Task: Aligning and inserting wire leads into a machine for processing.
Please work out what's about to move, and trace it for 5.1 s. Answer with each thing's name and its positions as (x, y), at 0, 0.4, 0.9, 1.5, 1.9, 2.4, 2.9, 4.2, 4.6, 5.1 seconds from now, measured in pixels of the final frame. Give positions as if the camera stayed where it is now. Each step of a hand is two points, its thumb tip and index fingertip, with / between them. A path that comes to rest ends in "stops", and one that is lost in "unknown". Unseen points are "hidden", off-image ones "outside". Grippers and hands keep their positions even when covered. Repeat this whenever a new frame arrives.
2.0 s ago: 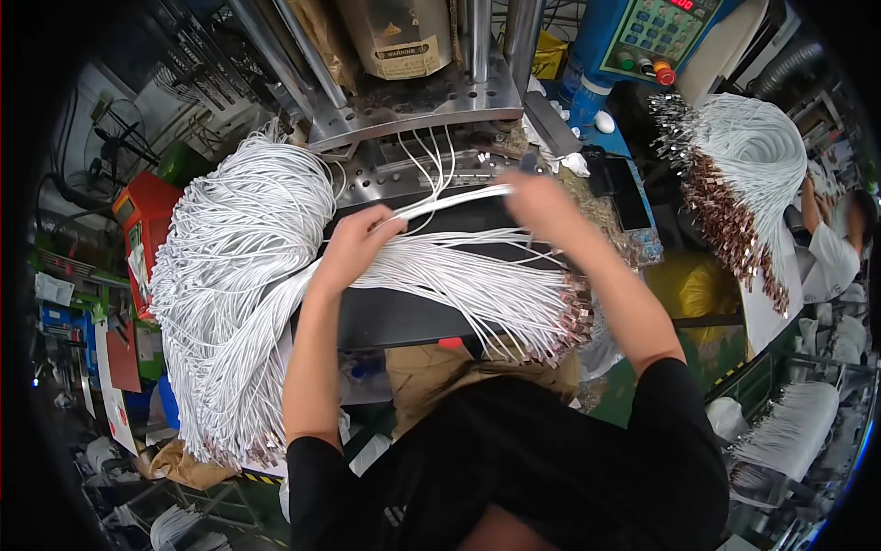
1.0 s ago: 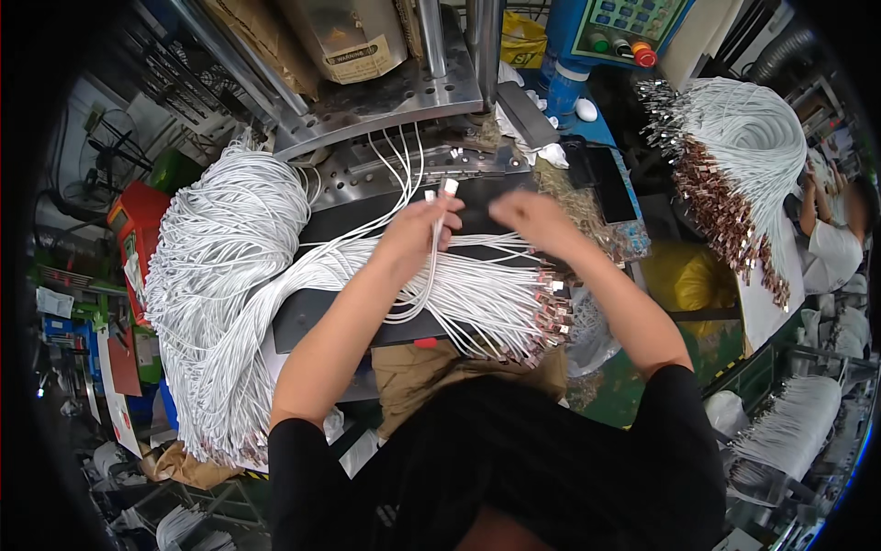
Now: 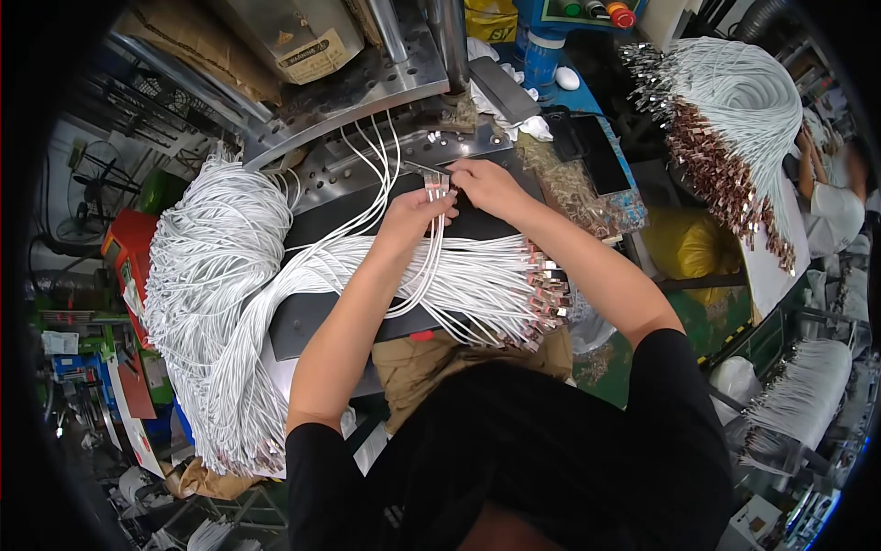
small bunch of white cables: (385, 176) (385, 176) (385, 176) (385, 176) (385, 176) (368, 163) hidden hidden hidden hidden
small bunch of white cables: (431, 255) (427, 259) (431, 255) (437, 258) (444, 262) (444, 262) (444, 262) (390, 200) (394, 189) (385, 192)
metal connector holder bar: (429, 169) (443, 171) (452, 171) (450, 178) (441, 194) (441, 194) (441, 194) hidden hidden hidden
metal connector holder bar: hidden hidden hidden hidden hidden hidden (408, 159) hidden hidden (445, 148)
white plastic molding runner: hidden hidden hidden hidden hidden hidden (418, 170) (445, 171) stops
left hand: (449, 199)/(453, 199) (446, 201)/(449, 206) (433, 193)/(443, 202) (428, 187)/(434, 202) (381, 157)/(375, 164) (377, 176)/(398, 186) (280, 246)/(285, 252) (359, 134)/(350, 112) (363, 125)/(351, 101) (369, 356)/(385, 363)
right hand: (455, 175)/(451, 172) (461, 182)/(456, 175) (463, 187)/(465, 179) (469, 196)/(468, 184) (448, 137)/(456, 125) (391, 65)/(397, 63) (446, 146)/(448, 129) (374, 133)/(378, 110) (387, 128)/(391, 107) (599, 291)/(595, 291)

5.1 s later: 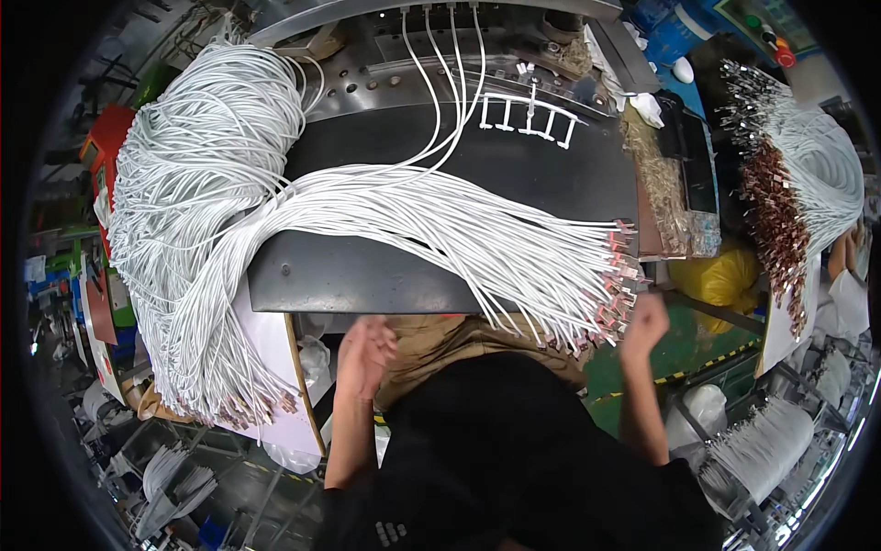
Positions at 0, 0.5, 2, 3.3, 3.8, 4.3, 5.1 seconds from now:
large bundle of white cables: (461, 227) (461, 227) (461, 227) (451, 233) (455, 214) (502, 237) (502, 237)
small bunch of white cables: hidden hidden hidden hidden (471, 134) (509, 154) (541, 182)
white plastic molding runner: (530, 114) (530, 114) (651, 300) hidden hidden hidden hidden
left hand: (371, 318)/(389, 329) (323, 304)/(333, 300) (473, 236)/(478, 183) (373, 127)/(364, 131) (356, 150)/(353, 155) (495, 161)/(471, 161) (527, 198)/(541, 208)
right hand: (640, 299)/(635, 298) (551, 334)/(552, 308) (663, 298)/(655, 296) (635, 244)/(653, 220) (537, 141)/(536, 114) (559, 160)/(547, 137) (552, 122)/(536, 105)

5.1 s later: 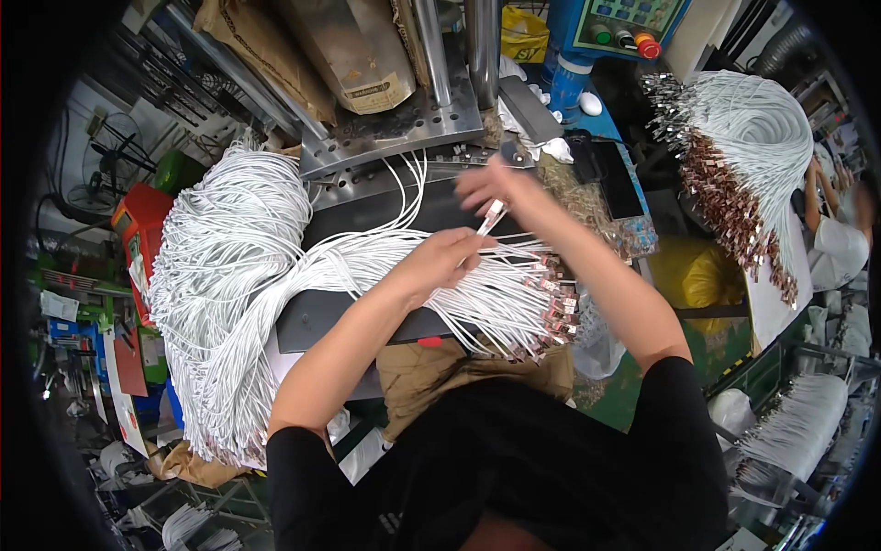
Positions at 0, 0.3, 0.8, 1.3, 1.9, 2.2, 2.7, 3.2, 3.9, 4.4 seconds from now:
small bunch of white cables: (482, 231) (440, 248) (445, 258) (447, 260) (447, 261) (448, 257) (450, 258) (457, 249) stops
metal connector holder bar: (457, 164) (461, 164) (457, 167) (461, 167) (454, 180) (460, 169) (458, 182) (475, 176) (472, 191) (474, 191)
left hand: (472, 245)/(488, 251) (450, 184)/(464, 185) (472, 206)/(472, 214) (478, 206)/(479, 211) (482, 206)/(484, 213) (473, 204)/(475, 215) (476, 204)/(476, 216) (471, 205)/(475, 212) (475, 214)/(466, 225) (473, 206)/(470, 216)
right hand: (479, 184)/(468, 175) (496, 169)/(488, 150) (486, 178)/(477, 180) (492, 175)/(479, 173) (485, 184)/(477, 175) (489, 187)/(483, 177) (481, 198)/(478, 184) (486, 200)/(492, 184) (491, 214)/(492, 195) (489, 214)/(488, 194)

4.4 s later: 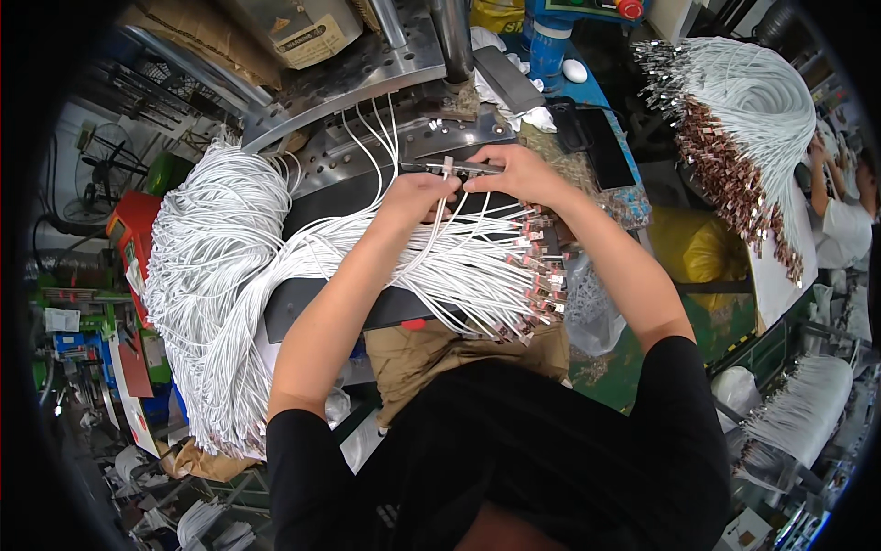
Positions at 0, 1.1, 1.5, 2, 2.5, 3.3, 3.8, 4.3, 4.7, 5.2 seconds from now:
small bunch of white cables: (385, 163) (385, 163) (385, 163) (385, 163) (385, 163) (353, 159) (204, 253) hidden hidden hidden
small bunch of white cables: (440, 227) (436, 237) (465, 239) (454, 229) (462, 229) (457, 238) (457, 238) (464, 222) (387, 146) (394, 174)
metal connector holder bar: hidden hidden hidden hidden hidden hidden (398, 122) (408, 150) stops
white plastic molding runner: hidden hidden hidden hidden hidden hidden (373, 126) (414, 166) stops
left hand: (453, 182)/(451, 193) (437, 179)/(439, 197) (457, 213)/(442, 212) (435, 199)/(421, 206) (444, 195)/(432, 201) (376, 127)/(394, 137) (151, 232)/(170, 244) (470, 236)/(462, 228) (410, 174)/(398, 183) (370, 111)/(364, 108)
right hand: (469, 190)/(471, 170) (472, 189)/(469, 172) (473, 191)/(470, 173) (469, 186)/(470, 171) (470, 188)/(470, 173) (390, 63)/(394, 55) (396, 91)/(401, 86) (497, 185)/(494, 170) (413, 74)/(416, 70) (400, 73)/(403, 59)

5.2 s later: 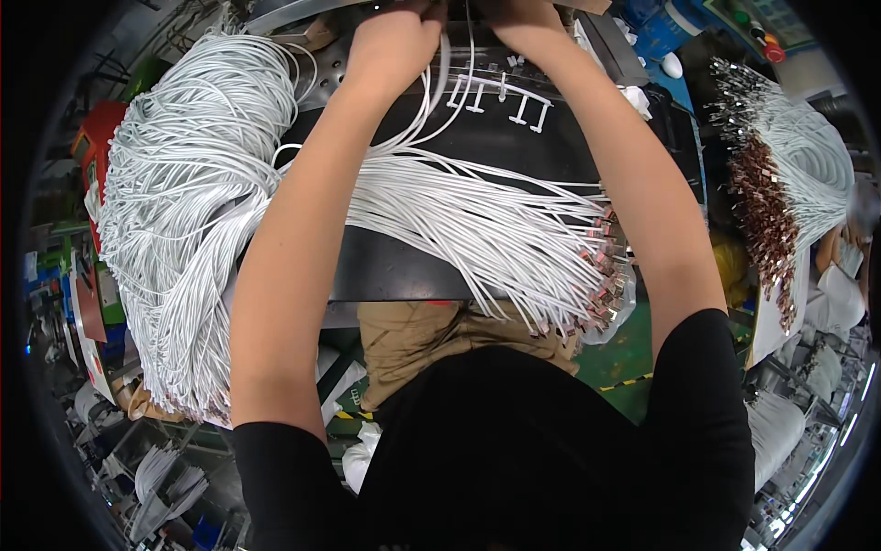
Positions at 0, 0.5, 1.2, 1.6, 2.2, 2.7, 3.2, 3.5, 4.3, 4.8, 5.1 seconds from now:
small bunch of white cables: (435, 103) (437, 99) (449, 99) (451, 101) (453, 104) (450, 103) (446, 98) (450, 88) stops
left hand: (436, 20)/(424, 16) (403, 38)/(394, 5) (394, 16)/outside outside/(348, 4) (344, 2)/(349, 7) (378, 20)/(366, 1) (426, 26)/outside (425, 76)/(412, 50) (335, 299)/(344, 303) (349, 297)/(360, 302) (451, 356)/(437, 315)
right hand: outside (439, 37)/(452, 2) (438, 29)/(443, 21) (437, 30)/(435, 17) (434, 28)/(431, 14) (434, 23)/(439, 18) (463, 37)/(467, 23) (549, 74)/(547, 51) (569, 324)/(567, 306) (562, 310)/(566, 302) (659, 251)/(641, 272)

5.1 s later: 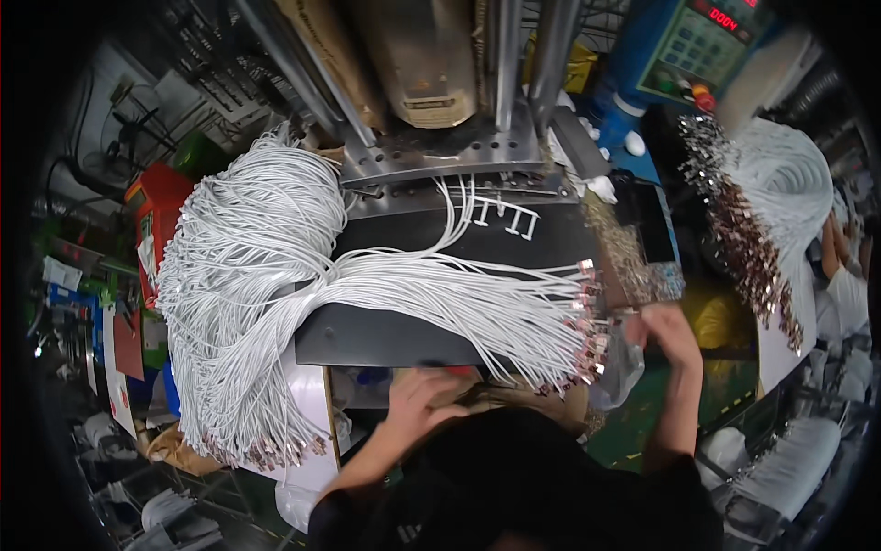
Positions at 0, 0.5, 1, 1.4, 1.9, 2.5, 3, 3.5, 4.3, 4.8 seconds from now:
large bundle of white cables: (461, 296) (461, 296) (485, 276) (461, 268) (461, 278) (497, 318) stops
small bunch of white cables: hidden hidden hidden hidden hidden (466, 222) (480, 232) (509, 271) (472, 280) (476, 286)
metal connector holder bar: (507, 190) (507, 190) (507, 190) (507, 190) (507, 190) (507, 190) (507, 190) (502, 189) (495, 189) (511, 210)
white plastic molding runner: (504, 215) (607, 283) hidden hidden hidden hidden hidden hidden hidden hidden
left hand: (469, 411)/(456, 378) (469, 301)/(464, 238) (465, 252)/(445, 233) (404, 257)/(395, 239) (389, 227)/(383, 223) (419, 244)/(411, 250) (439, 226)/(425, 238) (506, 279)/(514, 295) (491, 218)/(500, 214) (510, 234)/(510, 238)
right hand: (636, 310)/(626, 330) (624, 281)/(609, 283) (636, 329)/(639, 318) (503, 218)/(505, 177) (516, 279)/(512, 260) (515, 230)/(515, 223) (526, 238)/(520, 229) (535, 198)/(526, 187) (529, 195)/(521, 174) (532, 212)/(521, 217)

